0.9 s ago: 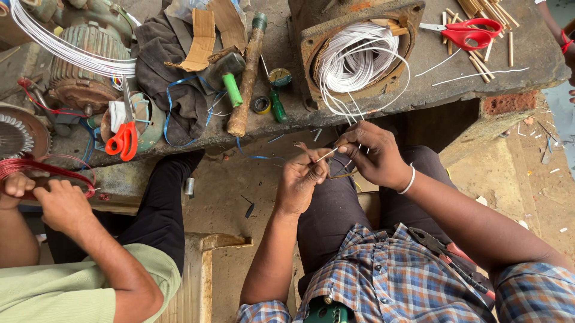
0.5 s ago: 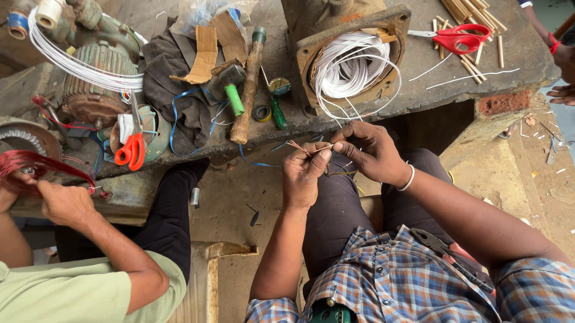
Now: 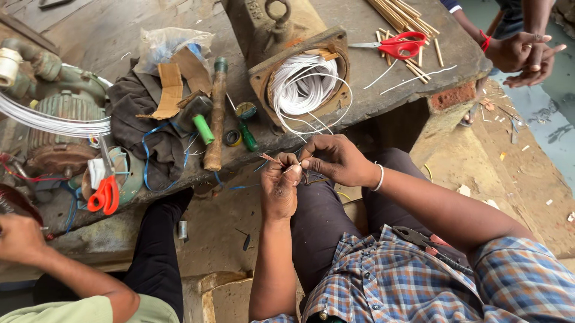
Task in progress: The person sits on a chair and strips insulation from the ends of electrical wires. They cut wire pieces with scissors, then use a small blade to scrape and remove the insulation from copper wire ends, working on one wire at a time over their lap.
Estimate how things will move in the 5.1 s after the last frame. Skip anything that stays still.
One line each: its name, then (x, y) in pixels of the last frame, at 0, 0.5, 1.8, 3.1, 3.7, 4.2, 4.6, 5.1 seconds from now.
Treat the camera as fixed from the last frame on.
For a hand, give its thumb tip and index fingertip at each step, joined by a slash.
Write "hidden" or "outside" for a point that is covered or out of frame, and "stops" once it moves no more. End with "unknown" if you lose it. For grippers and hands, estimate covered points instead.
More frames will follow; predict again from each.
white wire with copper end: (297, 165) (302, 144) (293, 159) (296, 162) (302, 164) (300, 165) (311, 166) (315, 168)
small metal blade: hidden (293, 139) hidden (289, 151) hidden hidden hidden hidden
left hand: (297, 168)/(297, 166) (291, 158)/(297, 149) (293, 161)/(295, 160) (294, 164)/(292, 161) (299, 166)/(299, 163) (299, 166)/(298, 163) (306, 168)/(304, 165) (308, 169)/(306, 165)
right hand: (306, 164)/(304, 163) (316, 146)/(312, 142) (305, 162)/(301, 155) (310, 170)/(292, 155) (315, 169)/(308, 157) (313, 167)/(313, 160) (315, 160)/(319, 150) (318, 171)/(315, 166)

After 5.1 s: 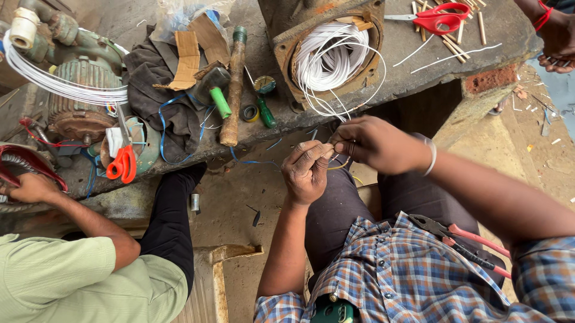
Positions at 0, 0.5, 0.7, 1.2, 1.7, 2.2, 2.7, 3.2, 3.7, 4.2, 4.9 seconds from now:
white wire with copper end: (336, 148) (327, 146) (338, 152) (340, 149) (335, 147) (333, 147) (344, 146) (344, 152) (345, 152) (338, 146) (353, 137)
left hand: (329, 148)/(327, 144) (324, 146)/(326, 146) (333, 154)/(332, 150) (333, 151)/(332, 147) (324, 147)/(326, 146) (329, 147)/(333, 148) (333, 150)/(333, 147) (333, 152)/(332, 148) (335, 153)/(335, 149) (330, 147)/(332, 147) (342, 152)/(343, 151)
right hand: (339, 151)/(335, 146) (340, 152)/(336, 143) (338, 146)/(338, 148) (348, 156)/(341, 141) (340, 167)/(339, 140) (337, 150)/(341, 141) (345, 151)/(344, 133) (343, 158)/(345, 158) (342, 148)/(353, 152) (353, 153)/(340, 140) (352, 160)/(350, 150)

